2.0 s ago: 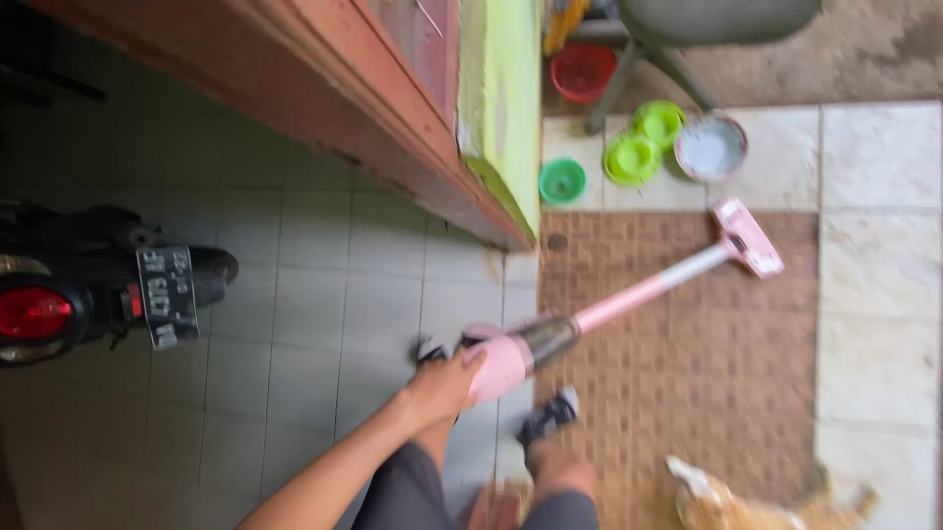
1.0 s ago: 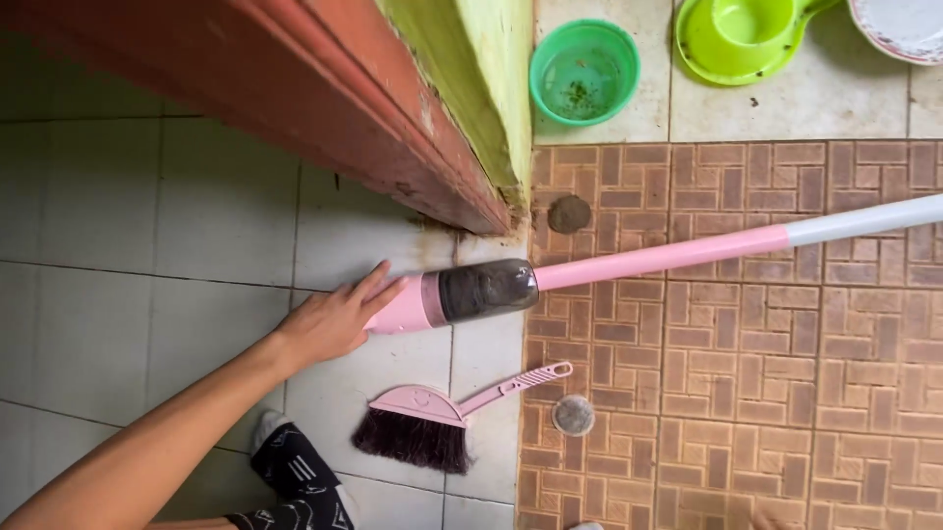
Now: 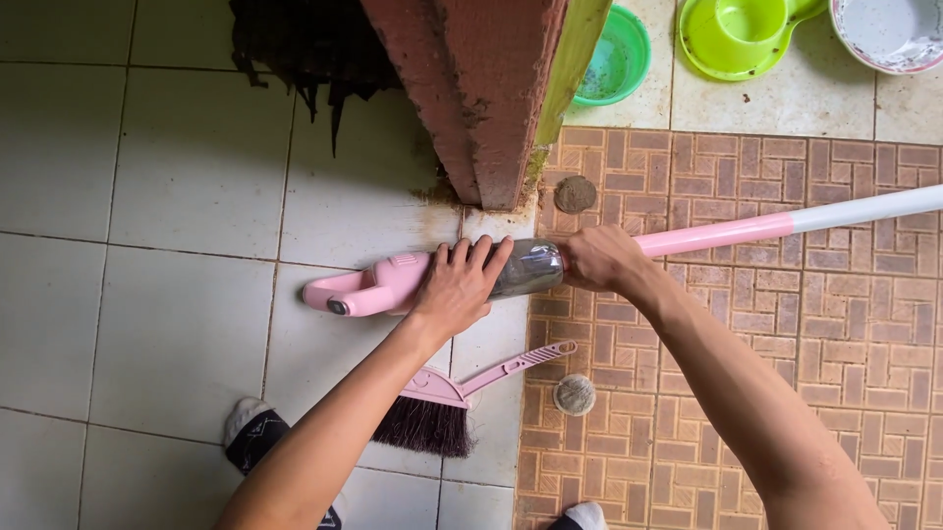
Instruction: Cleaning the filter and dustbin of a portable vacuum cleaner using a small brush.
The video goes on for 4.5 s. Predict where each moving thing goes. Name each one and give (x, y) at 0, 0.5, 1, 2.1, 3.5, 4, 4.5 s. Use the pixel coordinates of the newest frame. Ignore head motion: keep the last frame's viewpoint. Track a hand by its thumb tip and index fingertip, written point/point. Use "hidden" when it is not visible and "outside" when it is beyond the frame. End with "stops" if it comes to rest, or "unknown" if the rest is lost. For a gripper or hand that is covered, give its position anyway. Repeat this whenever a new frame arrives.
pink vacuum motor body with handle: (398, 281) (410, 300) (391, 311) (471, 268) (486, 264) (506, 244) (501, 255)
pink and white vacuum wand with floor head: (791, 222) (817, 234) (861, 264) stops
clear plastic dustbin: (523, 266) (541, 284) (518, 289) (620, 298) (620, 282) (640, 282) (633, 290)
left hand: (484, 305)/(509, 240) (500, 321)/(509, 258) (483, 332)/(490, 263) (506, 304)/(548, 238) (540, 308)/(557, 245) (551, 298)/(593, 226) (550, 312)/(575, 242)
right hand: (567, 284)/(578, 275) (594, 286)/(584, 261) (616, 302)/(620, 277) (634, 335)/(621, 277) (617, 327)/(615, 260) (600, 324)/(609, 249) (596, 330)/(598, 261)

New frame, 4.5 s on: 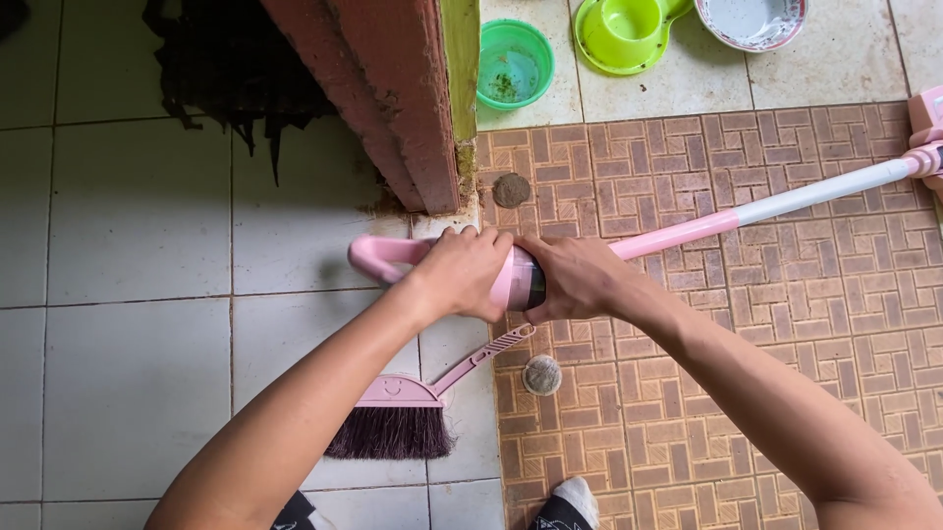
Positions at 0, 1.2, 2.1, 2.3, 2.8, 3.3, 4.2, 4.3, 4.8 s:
pink vacuum motor body with handle: (435, 266) (430, 261) (430, 276) (435, 280) (421, 275) (390, 265) (401, 263) stops
clear plastic dustbin: (560, 278) (568, 283) (601, 256) (581, 260) (582, 261) (578, 262) (564, 259) (568, 252) (540, 240)
black conical vacuum filter: hidden hidden (570, 257) (564, 262) (574, 260) (571, 261) (558, 252) (558, 247) (559, 238)
left hand: (490, 314)/(501, 244) (495, 315)/(503, 257) (482, 311)/(479, 251) (483, 312)/(480, 247) (474, 309)/(477, 250) (441, 298)/(447, 237) (557, 315)/(537, 207) (568, 298)/(547, 201) (542, 275)/(549, 195)
right hand: (533, 320)/(524, 257) (529, 320)/(528, 256) (571, 298)/(555, 223) (565, 299)/(547, 227) (575, 305)/(554, 226) (575, 303)/(551, 226) (556, 298)/(558, 209) (549, 298)/(568, 201) (545, 282)/(559, 247)

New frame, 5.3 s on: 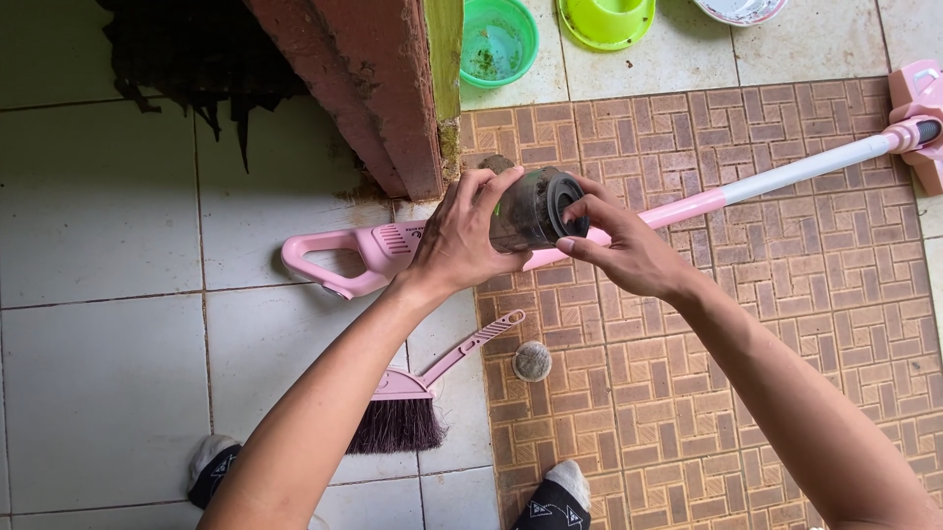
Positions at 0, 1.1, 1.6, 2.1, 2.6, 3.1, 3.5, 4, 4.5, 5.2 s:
clear plastic dustbin: (523, 213) (516, 216) (517, 217) (516, 219) (515, 229) (520, 234) (535, 236) (536, 246) (533, 236) (542, 226)
black conical vacuum filter: (557, 208) (547, 202) (553, 193) (571, 188) (545, 207) (538, 215) (551, 216) (561, 220) (570, 197) (570, 157)
grey clump of dust and hair: hidden (537, 208) (544, 197) (575, 188) (540, 207) (532, 221) (541, 229) (550, 238) (563, 222) (579, 178)
left hand: (528, 254)/(522, 168) (530, 257)/(497, 177) (535, 259)/(498, 179) (524, 263)/(492, 186) (520, 272)/(510, 174) (524, 268)/(532, 197) (531, 269)/(545, 209) (528, 282)/(557, 223) (523, 275)/(564, 204) (545, 262)/(549, 190)
right hand: (562, 247)/(565, 224) (582, 208)/(571, 201) (597, 192)/(569, 190) (624, 176)/(578, 167) (582, 205)/(557, 208) (555, 225)/(553, 222) (557, 226)/(564, 198) (569, 226)/(575, 203) (584, 207)/(594, 156) (576, 189)/(609, 146)

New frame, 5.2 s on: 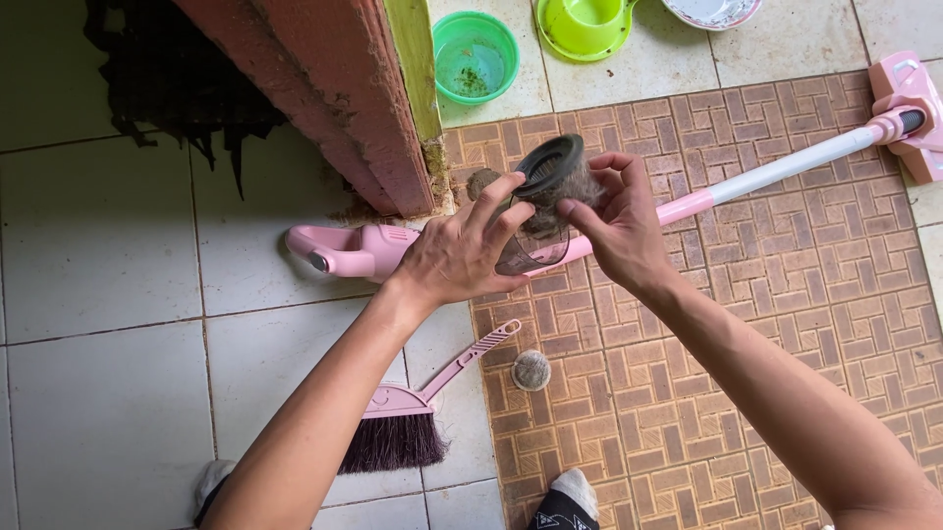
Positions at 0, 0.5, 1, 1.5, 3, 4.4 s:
black conical vacuum filter: (553, 177) (543, 172) (546, 175) (534, 166) (521, 163) (535, 168)
grey clump of dust and hair: (563, 196) (558, 186) (570, 181) (586, 177) (595, 184) (617, 152)
left hand: (534, 280)/(533, 210) (531, 282)/(527, 204) (530, 284)/(524, 207) (528, 283)/(517, 200) (524, 282)/(505, 197) (534, 288)/(518, 204)
right hand: (560, 207)/(591, 164) (564, 176)/(571, 165) (545, 203)/(553, 142) (599, 162)/(605, 137) (584, 182)/(596, 155) (576, 183)/(554, 199)

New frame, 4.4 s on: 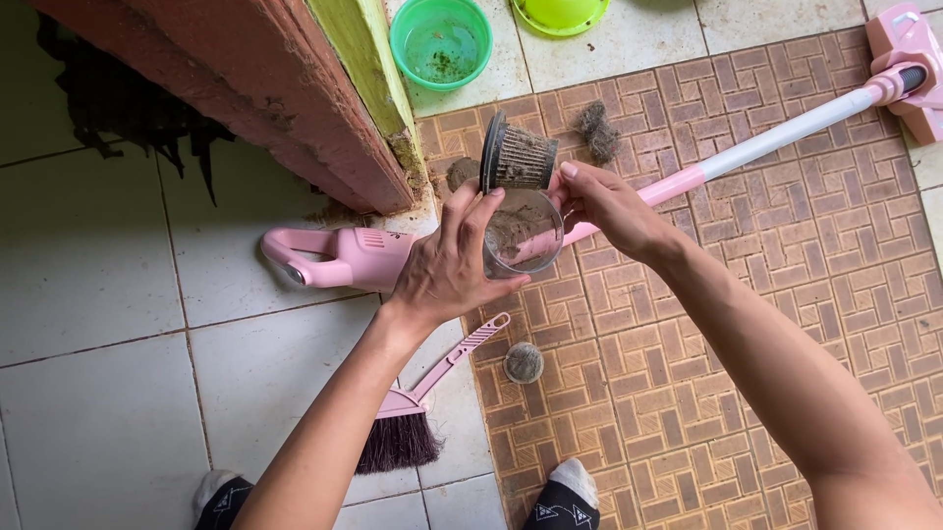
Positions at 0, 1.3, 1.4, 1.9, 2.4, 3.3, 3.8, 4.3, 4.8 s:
clear plastic dustbin: (522, 233) (510, 244) (507, 240) (510, 236) (515, 233) (512, 204) (587, 145) outside hidden
black conical vacuum filter: (517, 156) (508, 166) (503, 166) (504, 162) (508, 158) (506, 125) (597, 50) outside hidden
small pink brush with dark bristles: (399, 411) (399, 411) (399, 411) (399, 411) (399, 411) (618, 241) (696, 92) hidden hidden
crumpled whitish scrap: hidden (529, 221) (558, 193) (588, 120) (592, 160) stops
left hand: (523, 280)/(500, 195) (517, 280)/(492, 202) (515, 282)/(483, 203) (508, 276)/(489, 199) (509, 276)/(494, 197) (527, 253)/(489, 161) (594, 198)/(573, 90) outside unknown
right hand: (563, 168)/(542, 186) (587, 226)/(555, 213) (617, 209)/(580, 194) (601, 194)/(600, 146) (501, 339)/(486, 326) (747, 268)/(769, 275) (697, 108)/(732, 104) unknown

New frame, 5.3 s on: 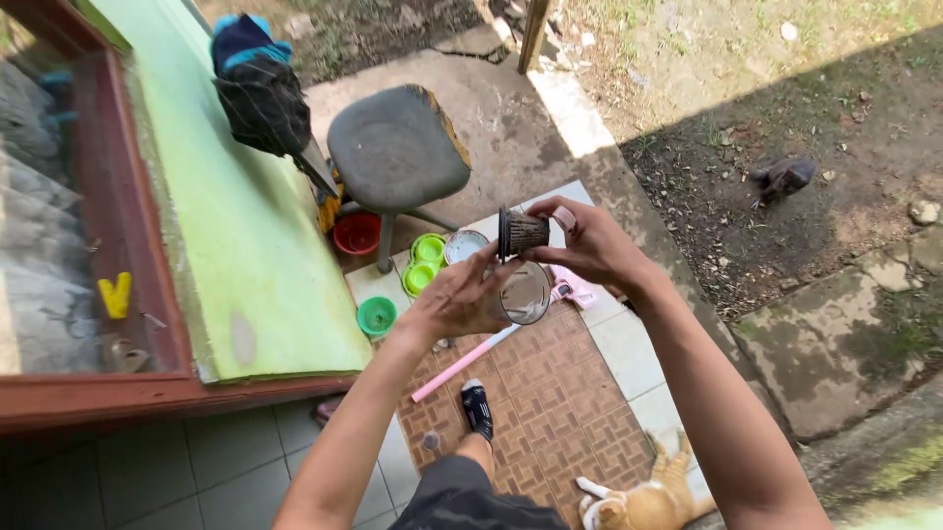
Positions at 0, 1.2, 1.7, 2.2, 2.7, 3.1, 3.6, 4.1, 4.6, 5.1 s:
clear plastic dustbin: (522, 293) (518, 131) (517, 114) (538, 98) (537, 90) (533, 93) (496, 101) (479, 93) (434, 113) (418, 114)
black conical vacuum filter: (522, 233) (494, 88) (490, 75) (507, 70) (514, 56) (509, 60) (468, 85) (447, 68) (401, 140) (388, 158)
small pink brush with dark bristles: (564, 221) (558, 7) outside outside outside outside outside (445, 3) (397, 41) (382, 44)
left hand: (508, 332)/(524, 269) (530, 148)/(495, 111) (530, 141)/(500, 97) (549, 119)/(522, 91) (550, 111)/(525, 90) (546, 113)/(524, 88) (519, 113)/(486, 105) (506, 90)/(465, 90) (442, 146)/(412, 149) (439, 133)/(403, 152)
right hand: (531, 266)/(525, 220) (556, 55)/(557, 44) (625, 60)/(614, 65) (633, 44)/(613, 38) (625, 38)/(606, 32) (618, 49)/(602, 45) (556, 70)/(560, 79) (489, 91)/(496, 93) (440, 105)/(444, 111) (425, 106)/(427, 110)

